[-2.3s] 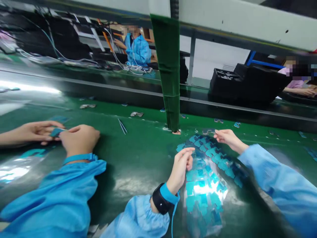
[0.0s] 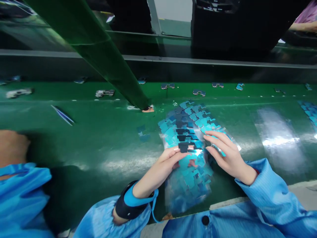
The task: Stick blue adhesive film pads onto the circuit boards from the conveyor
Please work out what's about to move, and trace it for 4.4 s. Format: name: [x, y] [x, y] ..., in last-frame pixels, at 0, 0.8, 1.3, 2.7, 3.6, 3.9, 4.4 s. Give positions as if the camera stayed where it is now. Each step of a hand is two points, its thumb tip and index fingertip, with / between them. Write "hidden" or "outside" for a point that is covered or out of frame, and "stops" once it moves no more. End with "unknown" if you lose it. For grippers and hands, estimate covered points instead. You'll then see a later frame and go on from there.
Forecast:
circuit board with silver shields: [105, 93] [105, 93] [105, 93] [105, 93] [121, 93] [130, 124] [190, 146]
blue adhesive film pad: [191, 147] [194, 154] [200, 152] hidden hidden [211, 144] [204, 145]
left hand: [190, 153]/[195, 155] [190, 148]/[199, 152] [181, 148]/[177, 159] [109, 100]/[113, 103] [112, 84]/[109, 84] [118, 121]/[117, 117] [185, 143]/[187, 138]
right hand: [208, 150]/[201, 139] [205, 157]/[199, 156] [209, 149]/[208, 149] unknown

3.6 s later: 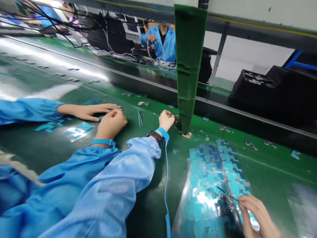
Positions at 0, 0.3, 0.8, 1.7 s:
circuit board with silver shields: [174, 118] [173, 143] [215, 186] [214, 183]
blue adhesive film pad: hidden [234, 197] [228, 195] [232, 194]
left hand: [175, 113]/[173, 112] [173, 141]/[172, 137] [213, 183]/[214, 178] [210, 184]/[212, 179]

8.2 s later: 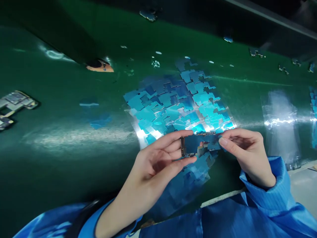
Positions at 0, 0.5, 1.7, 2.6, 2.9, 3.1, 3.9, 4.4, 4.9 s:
notched circuit board: [199, 145] [199, 146] [199, 146] [198, 146] [196, 146] [194, 146] [190, 142] [189, 135] [200, 94]
blue adhesive film pad: [202, 142] [201, 144] [201, 144] [199, 144] [197, 144] [194, 145] [190, 141] [189, 133] [200, 93]
left hand: [195, 156]/[196, 133] [195, 156]/[195, 133] [192, 156]/[195, 134] [196, 152]/[195, 135] [196, 151]/[193, 136] [194, 149]/[191, 137] [191, 144]/[186, 134] [189, 140]/[183, 130] [156, 125]/[164, 117]
right hand: [218, 142]/[219, 140] [214, 143]/[217, 141] [215, 143]/[218, 141] [214, 144]/[216, 142] [213, 145]/[215, 142] [211, 147]/[213, 146] [215, 145]/[213, 134] [214, 139]/[209, 137] [210, 93]/[210, 107]

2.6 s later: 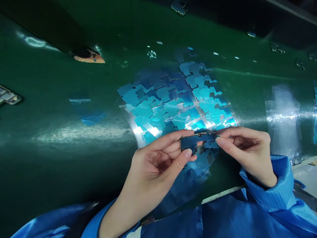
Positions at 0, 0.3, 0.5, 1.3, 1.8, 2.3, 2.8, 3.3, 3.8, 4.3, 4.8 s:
notched circuit board: [198, 143] [197, 143] [194, 144] [190, 140] [189, 132] [200, 88] [190, 31] stops
blue adhesive film pad: [199, 141] [197, 141] [194, 142] [190, 138] [189, 130] [200, 87] [190, 29] stops
blue adhesive film pad: hidden hidden hidden hidden hidden hidden hidden [190, 127] [191, 136] [196, 146] [194, 144]
left hand: [197, 150]/[196, 133] [197, 149]/[194, 133] [195, 147]/[191, 134] [192, 143]/[186, 131] [189, 138]/[183, 127] [153, 122]/[161, 113] [103, 104]/[123, 95] [159, 112]/[166, 121] [190, 143]/[187, 150] [192, 143]/[190, 149] [194, 144]/[189, 147]
right hand: [216, 142]/[218, 140] [215, 143]/[217, 140] [212, 144]/[215, 144] [217, 142]/[215, 131] [216, 137]/[211, 134] [212, 87]/[212, 102] [181, 104]/[181, 86] [192, 141]/[188, 123] [192, 151]/[187, 131] [196, 152]/[191, 139] [195, 149]/[193, 142]

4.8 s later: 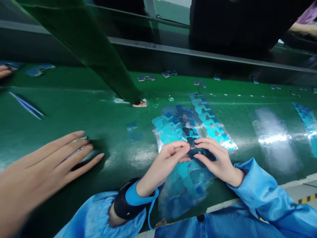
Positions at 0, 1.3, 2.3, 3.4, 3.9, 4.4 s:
blue adhesive film pad: [195, 150] [192, 148] [195, 142] [196, 158] [200, 155] [203, 153]
left hand: [194, 148]/[192, 152] [193, 148]/[189, 133] [190, 143]/[181, 133] [197, 153]/[194, 166] [186, 157]/[185, 161] [187, 162]/[183, 166]
right hand: [196, 155]/[195, 149] [198, 154]/[196, 156] [207, 142]/[204, 144] unknown

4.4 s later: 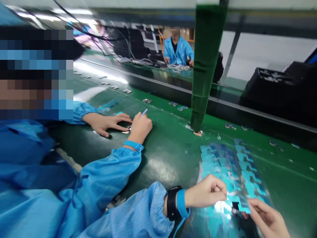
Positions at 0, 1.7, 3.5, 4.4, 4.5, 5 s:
notched circuit board: [147, 101] [147, 101] [184, 106] [224, 188] [228, 192] [235, 201]
blue adhesive film pad: [239, 204] hidden [265, 194] [269, 201] [259, 199] [251, 198]
left hand: [225, 200]/[221, 202] [175, 96]/[171, 95] [177, 97]/[177, 97] [232, 193]/[232, 179] [233, 195]/[232, 181] [237, 197]/[239, 182]

